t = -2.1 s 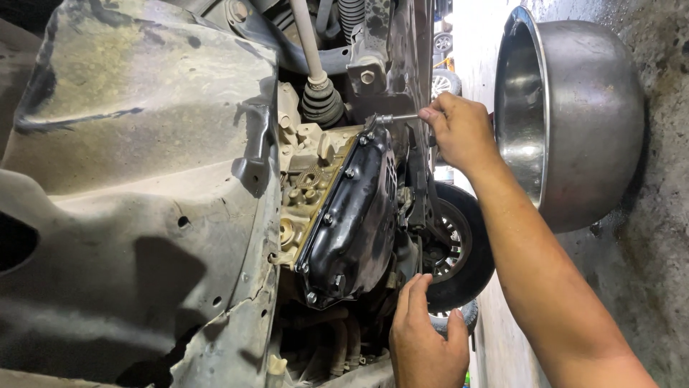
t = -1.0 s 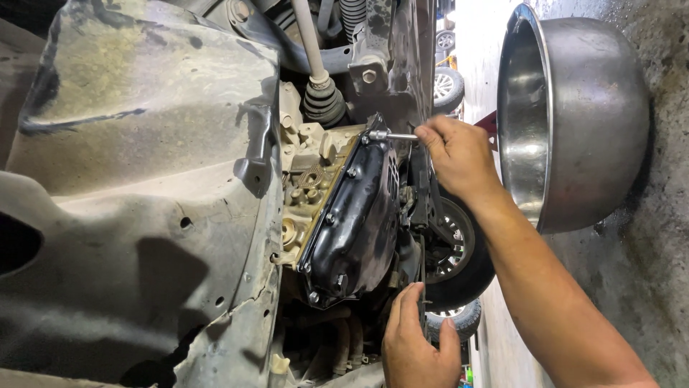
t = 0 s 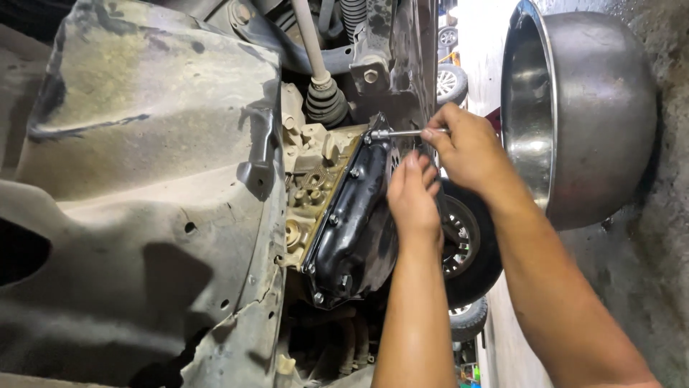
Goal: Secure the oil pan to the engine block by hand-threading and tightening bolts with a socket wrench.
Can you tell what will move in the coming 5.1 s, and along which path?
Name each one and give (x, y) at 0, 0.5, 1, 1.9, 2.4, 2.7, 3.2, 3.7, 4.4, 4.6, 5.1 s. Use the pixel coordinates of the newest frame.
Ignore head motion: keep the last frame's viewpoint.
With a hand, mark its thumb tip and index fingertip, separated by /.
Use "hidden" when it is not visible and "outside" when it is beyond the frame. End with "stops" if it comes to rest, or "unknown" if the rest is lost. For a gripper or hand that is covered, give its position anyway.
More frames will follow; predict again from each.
left hand: (410, 162)/(418, 154) (412, 121)/(427, 129) (416, 120)/(425, 131) (412, 134)/(422, 121) (405, 140)/(415, 122) (407, 143)/(413, 127) (410, 126)/(420, 131) (414, 124)/(423, 136) (411, 127)/(428, 136) (413, 125)/(426, 139) (421, 132)/(434, 137)
right hand: (424, 129)/(436, 125) (442, 135)/(437, 123) (442, 138)/(449, 127) (442, 131)/(448, 133) (437, 140)/(442, 129) (435, 142)/(438, 133) (452, 141)/(454, 128) (443, 148)/(450, 126) (445, 145)/(448, 130) (442, 141)/(444, 135) (450, 144)/(452, 147)

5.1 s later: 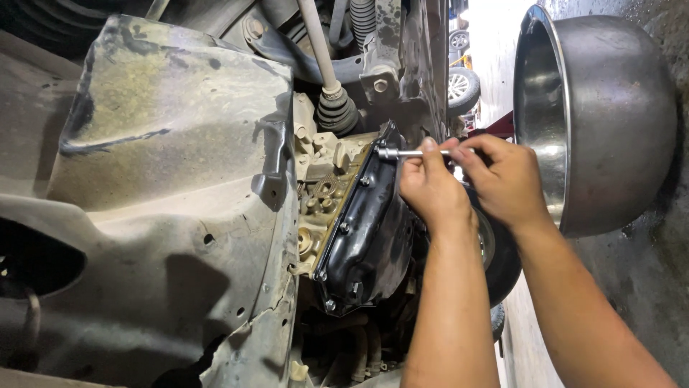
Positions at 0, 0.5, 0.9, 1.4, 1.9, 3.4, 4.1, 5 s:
chrome socket with extension bar: (420, 154) (412, 187) (411, 189) (407, 185) (408, 187) (407, 185) (408, 185) (414, 198)
left hand: (426, 142)/(439, 146) (403, 185)/(421, 172) (415, 183)/(421, 186) (411, 175)/(424, 171) (410, 175)/(422, 166) (409, 182)/(423, 169) (418, 171)/(425, 185) (417, 191)/(432, 195)
right hand: (455, 153)/(457, 156) (448, 196)/(447, 181) (443, 196)/(450, 187) (441, 185)/(451, 198) (448, 176)/(451, 188) (440, 179)/(434, 193) (442, 186)/(443, 179) (449, 205)/(451, 197)

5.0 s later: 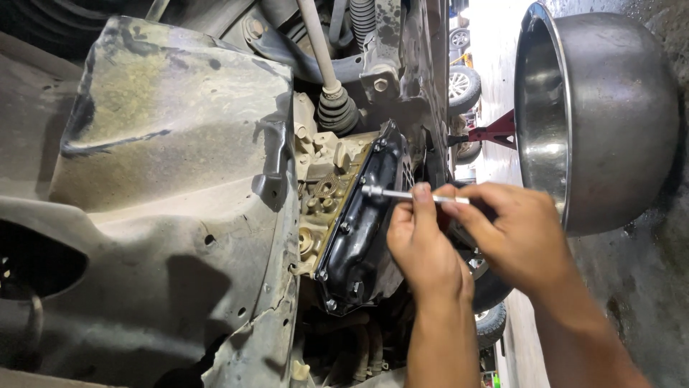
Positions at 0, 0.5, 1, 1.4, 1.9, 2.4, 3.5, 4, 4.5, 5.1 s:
chrome socket with extension bar: (413, 195) (394, 234) (392, 231) stops
left hand: (416, 189)/(431, 192) (388, 233)/(400, 219) (398, 237)/(401, 217) (397, 232)/(399, 230) (396, 232)/(401, 223) (393, 235)/(407, 212) (392, 228)/(400, 227) (383, 226)/(401, 221) (391, 235)/(397, 230) (391, 235)/(404, 220)
right hand: (448, 202)/(450, 194) (437, 255)/(432, 227) (434, 232)/(437, 233) (429, 253)/(427, 233) (429, 238)/(441, 260) (428, 244)/(433, 243) (430, 248)/(440, 251) (434, 250)/(431, 235) (428, 248)/(440, 259) (424, 238)/(434, 256)

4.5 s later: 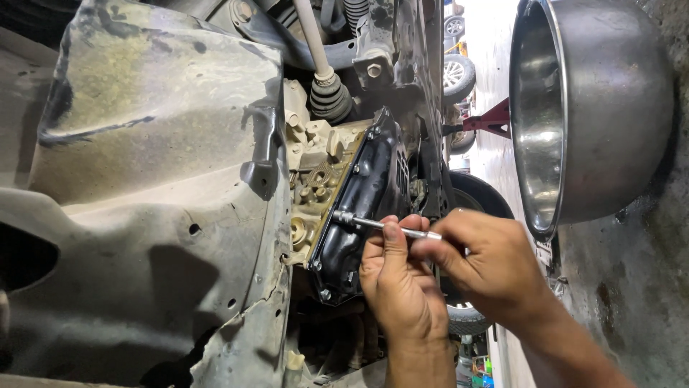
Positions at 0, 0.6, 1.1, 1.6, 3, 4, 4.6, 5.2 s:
chrome socket with extension bar: (385, 226) (384, 226) (376, 272) (367, 285) (380, 313) (369, 316) stops
left hand: (387, 227)/(393, 222) (387, 227)/(400, 212) (375, 278)/(385, 256) (360, 284)/(371, 281) (388, 312)/(394, 302) (374, 321)/(371, 297) (372, 315)/(374, 298) (368, 316)/(373, 303)
right hand: (425, 240)/(437, 251) (421, 230)/(432, 248) (418, 284)/(432, 288) (410, 317)/(422, 304) (419, 351)/(427, 325) (405, 341)/(402, 327) (409, 343)/(408, 327) (408, 340)/(422, 335)

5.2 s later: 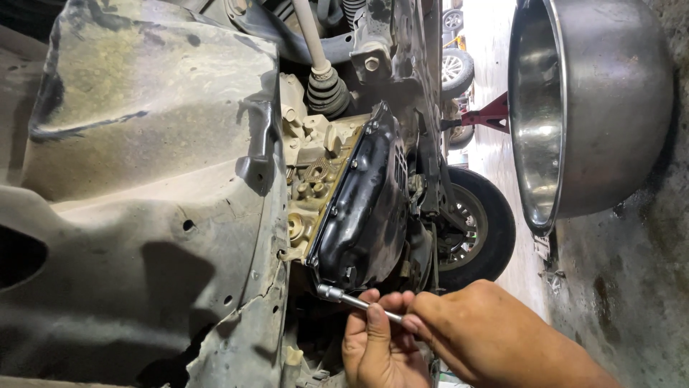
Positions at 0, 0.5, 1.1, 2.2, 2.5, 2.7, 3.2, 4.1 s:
chrome socket with extension bar: (369, 307) (371, 307) (366, 300) (392, 311) stops
left hand: (371, 307)/(375, 293) (353, 305)/(367, 287) (373, 302)/(372, 284) (383, 307)/(394, 297) (370, 305)/(385, 285) (366, 307)/(378, 284) (371, 297)/(381, 296) (369, 300)/(379, 297)
right hand: (412, 329)/(425, 324) (412, 333)/(389, 300) (410, 330)/(413, 316) (418, 336)/(438, 326) (413, 331)/(432, 325) (409, 328)/(417, 320) (397, 319)/(420, 314) (398, 328)/(416, 316)

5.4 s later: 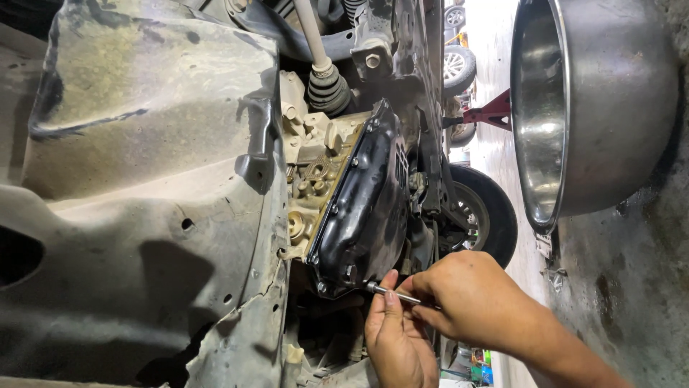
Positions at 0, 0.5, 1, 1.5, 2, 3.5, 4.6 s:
left hand: (387, 293)/(394, 273) (390, 288)/(393, 289) (389, 284)/(394, 286) (385, 285)/(388, 282) (384, 282)/(389, 274) (405, 282)/(415, 272) (396, 282)/(398, 283)
right hand: (413, 310)/(411, 300) (417, 315)/(432, 300) (410, 304)/(430, 294) (412, 303)/(430, 302) (411, 300)/(428, 298) (432, 304)/(441, 290) (418, 305)/(429, 289)

